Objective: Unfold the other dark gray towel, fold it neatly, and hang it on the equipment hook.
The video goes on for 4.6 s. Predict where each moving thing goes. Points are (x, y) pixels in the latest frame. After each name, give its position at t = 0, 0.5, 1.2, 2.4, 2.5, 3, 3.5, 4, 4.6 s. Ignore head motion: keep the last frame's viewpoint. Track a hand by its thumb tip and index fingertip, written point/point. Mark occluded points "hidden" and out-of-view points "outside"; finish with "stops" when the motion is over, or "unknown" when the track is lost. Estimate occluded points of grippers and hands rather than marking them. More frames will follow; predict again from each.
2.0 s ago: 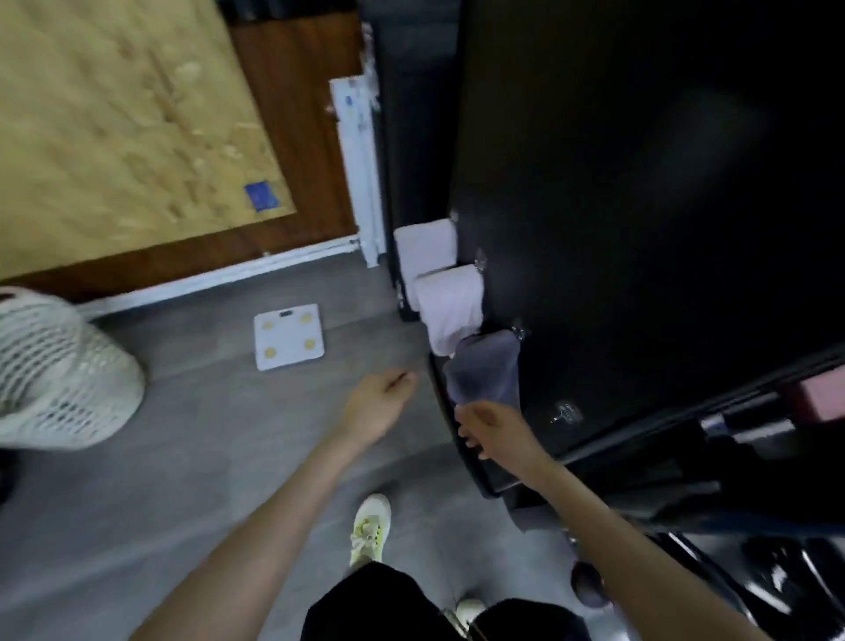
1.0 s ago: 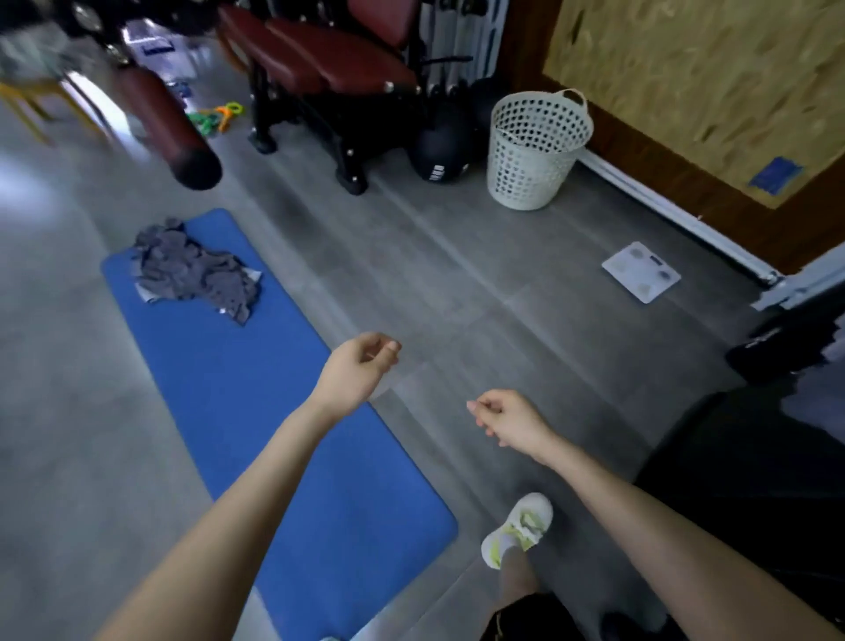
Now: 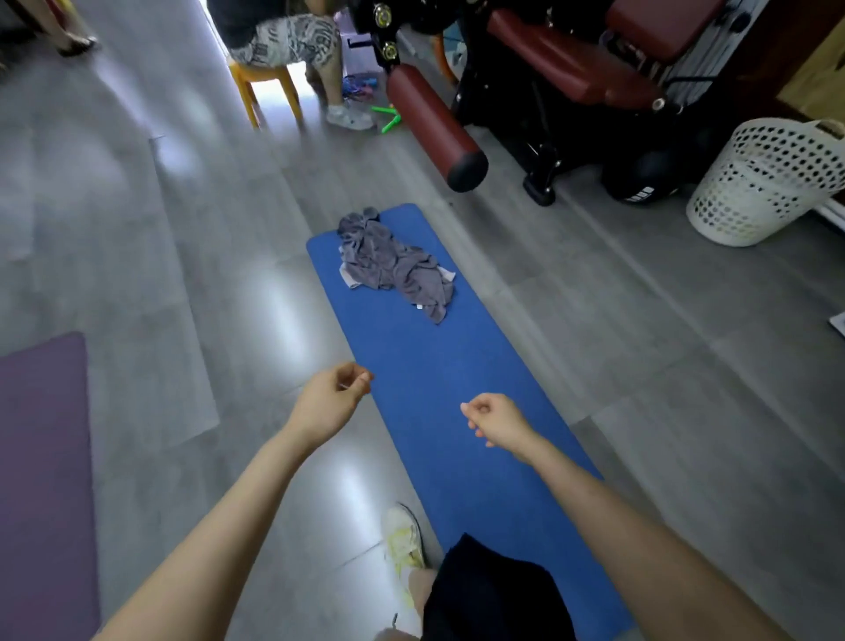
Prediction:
dark gray towel with white logo: (400, 268) (400, 268) (400, 268) (416, 277) (416, 277) (411, 270) (439, 353) (483, 445) (497, 450)
left hand: (366, 373)/(372, 379) (293, 241)/(299, 248) (338, 179)/(343, 184) (407, 262)/(408, 255) (406, 259)/(405, 256) (415, 248)/(416, 244) (460, 331)/(462, 327) (494, 406)/(497, 403) (471, 426)/(482, 420)
right hand: (465, 406)/(468, 421) (386, 301)/(390, 315) (387, 289)/(384, 301) (417, 312)/(422, 313) (414, 313)/(419, 314) (424, 312)/(435, 306) (448, 343)/(473, 337) (518, 449)/(519, 446) (461, 458)/(474, 452)

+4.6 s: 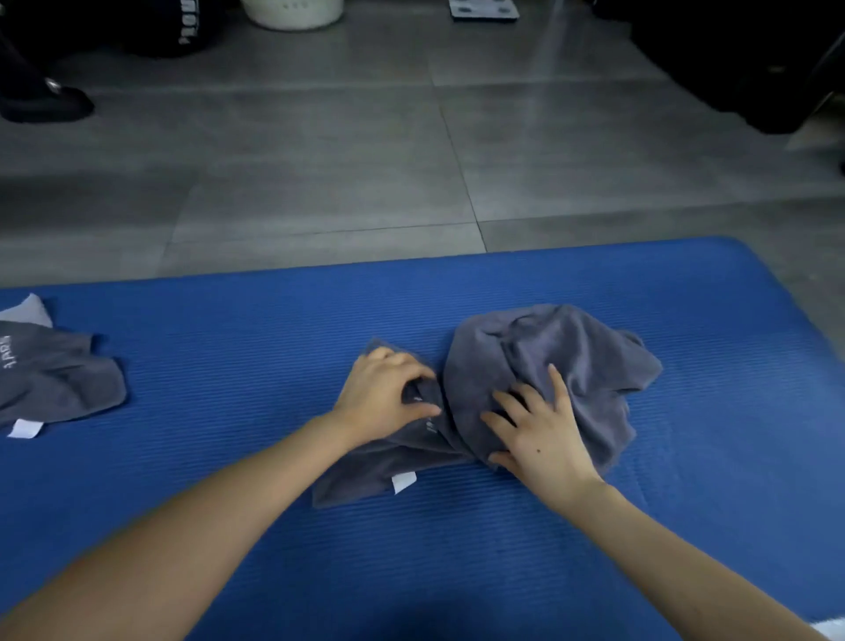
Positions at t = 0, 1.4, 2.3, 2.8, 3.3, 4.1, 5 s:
dark gray towel with white logo: (495, 383) (425, 227) (429, 399) (456, 402) (482, 377) (501, 356) (499, 380)
left hand: (442, 407)/(434, 375) (209, 45)/(190, 39) (349, 288)/(344, 279) (472, 347)/(465, 317) (521, 329)/(505, 299) (565, 420)/(570, 429) (220, 440)/(203, 436)
right hand: (503, 475)/(500, 432) (723, 185)/(713, 186) (568, 379)/(579, 361) (619, 360)/(613, 362) (693, 272)/(714, 259) (827, 465)/(818, 449) (361, 507)/(368, 452)

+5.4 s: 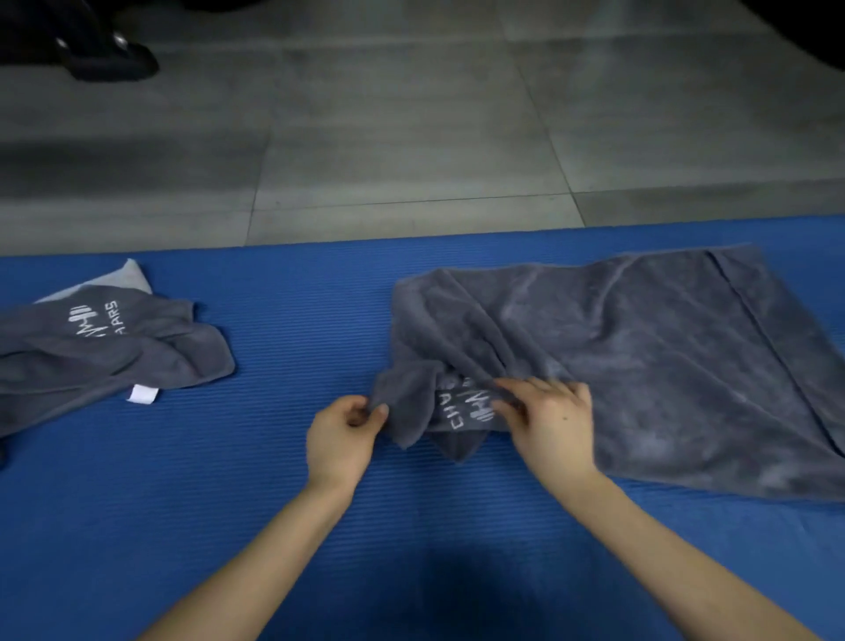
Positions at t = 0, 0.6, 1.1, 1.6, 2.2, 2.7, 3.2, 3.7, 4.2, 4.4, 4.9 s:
dark gray towel with white logo: (607, 363) (576, 354) (562, 387) (540, 369) (555, 355) (536, 376) (479, 373) (491, 429) (434, 399) (431, 391) (430, 414)
left hand: (387, 403)/(383, 410) (409, 479)/(429, 478) (340, 433)/(329, 404) (287, 361)/(282, 362) (410, 465)/(408, 469) (231, 539)/(248, 534) (84, 547)/(106, 529) (148, 575)/(166, 555) (216, 305)/(201, 292) (209, 291)/(203, 275) (239, 314)/(234, 297)
right hand: (496, 399)/(499, 386) (396, 353)/(387, 331) (415, 349)/(413, 346) (398, 265)/(391, 244) (465, 454)/(468, 428) (428, 490)/(428, 458) (422, 494)/(399, 472) (362, 570)/(346, 545) (355, 297)/(363, 275) (352, 292)/(364, 281) (360, 303)/(359, 286)

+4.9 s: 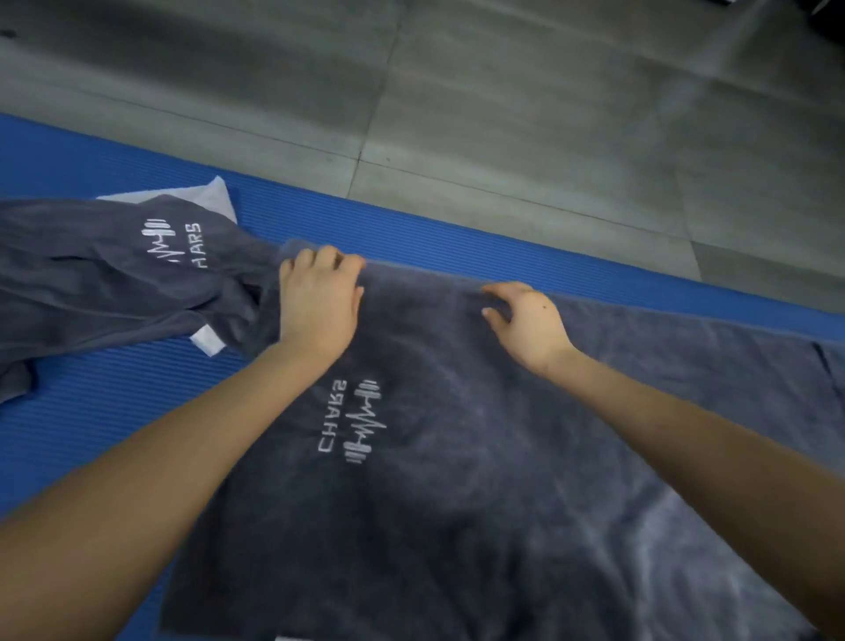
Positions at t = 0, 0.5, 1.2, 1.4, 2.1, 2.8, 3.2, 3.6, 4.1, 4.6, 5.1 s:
dark gray towel with white logo: (568, 463) (550, 448) (689, 447) (673, 464) (589, 469) (589, 469) (497, 442) (494, 451) (668, 494) (783, 491) (713, 494)
left hand: (352, 284)/(350, 261) (580, 555)/(611, 532) outside outside (756, 583)/(721, 568) (247, 444)/(230, 437) (255, 457)/(243, 449) (245, 458)/(245, 452) (533, 486)/(545, 487) outside (826, 439)/(839, 423)
right hand: (487, 307)/(483, 286) outside outside outside outside (433, 325)/(425, 299) (311, 250)/(317, 203) (337, 226)/(339, 224) (714, 371)/(701, 363) outside outside

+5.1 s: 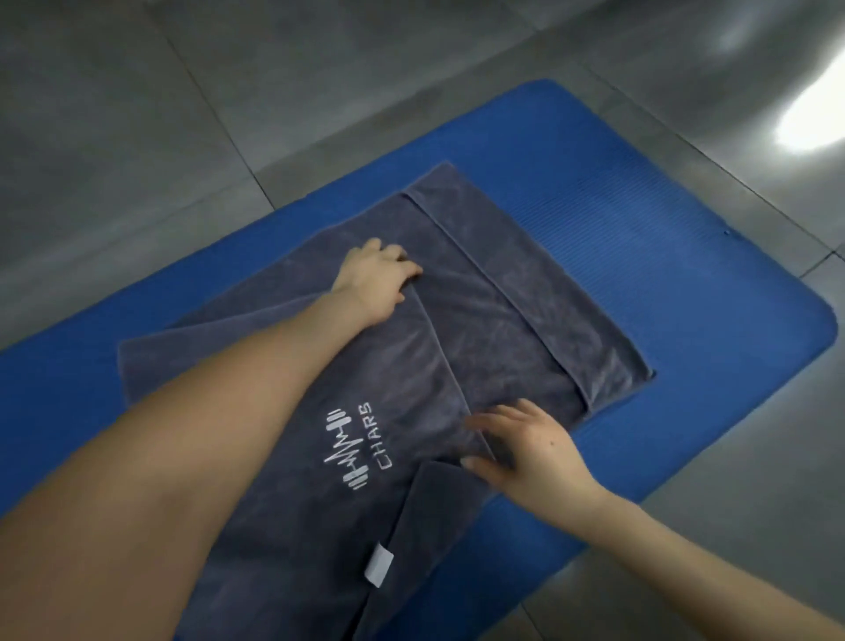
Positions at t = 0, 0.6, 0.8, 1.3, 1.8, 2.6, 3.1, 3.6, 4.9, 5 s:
dark gray towel with white logo: (383, 397) (375, 413) (369, 399) (412, 386) (387, 362) (387, 362) (389, 372) (391, 369) (422, 337) (427, 339)
left hand: (405, 290)/(418, 262) (347, 259)/(346, 250) (315, 218)/(319, 224) (407, 193)/(395, 176) (393, 309)/(366, 293) (395, 306)/(367, 282) (447, 235)/(461, 210) (426, 171)/(426, 172) (343, 597)/(294, 571) (350, 583)/(300, 563)
right hand: (461, 459)/(467, 432) (539, 534)/(518, 523) (553, 476)/(541, 482) (634, 352)/(631, 355) (464, 181)/(475, 170) (505, 203)/(518, 206) (583, 385)/(594, 373) (599, 364)/(616, 370) (427, 529)/(420, 498) (414, 516)/(414, 507)

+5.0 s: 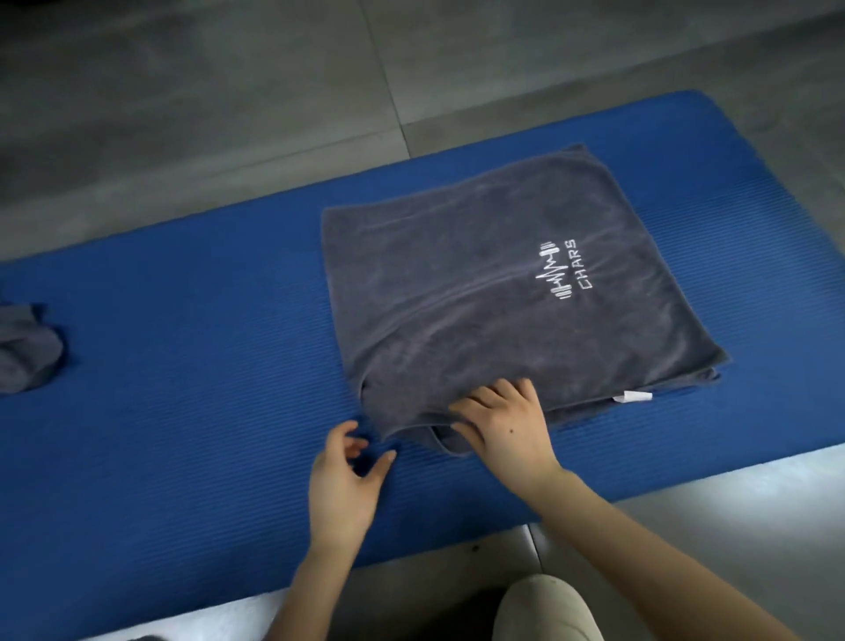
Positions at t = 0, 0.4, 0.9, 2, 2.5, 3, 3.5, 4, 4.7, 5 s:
dark gray towel with white logo: (508, 293) (502, 296) (501, 300) (474, 297) (483, 298) (494, 297) (445, 330) (447, 329) (430, 329) (433, 335)
left hand: (395, 451)/(362, 423) (373, 426)/(382, 406) (382, 478)/(400, 464) (498, 420)/(506, 384) (489, 467)/(509, 431) (534, 425)/(543, 412) (366, 384)/(376, 383) (394, 383)/(391, 375) (377, 424)/(360, 406) (389, 449)/(357, 421)
right hand: (459, 422)/(461, 415) (453, 403)/(452, 406) (507, 476)/(467, 465) (697, 353)/(713, 371) (723, 364)/(732, 378) (698, 338)/(681, 309) (439, 441)/(437, 437) (374, 267)/(393, 251) (336, 268)/(338, 273) (402, 273)/(392, 265)

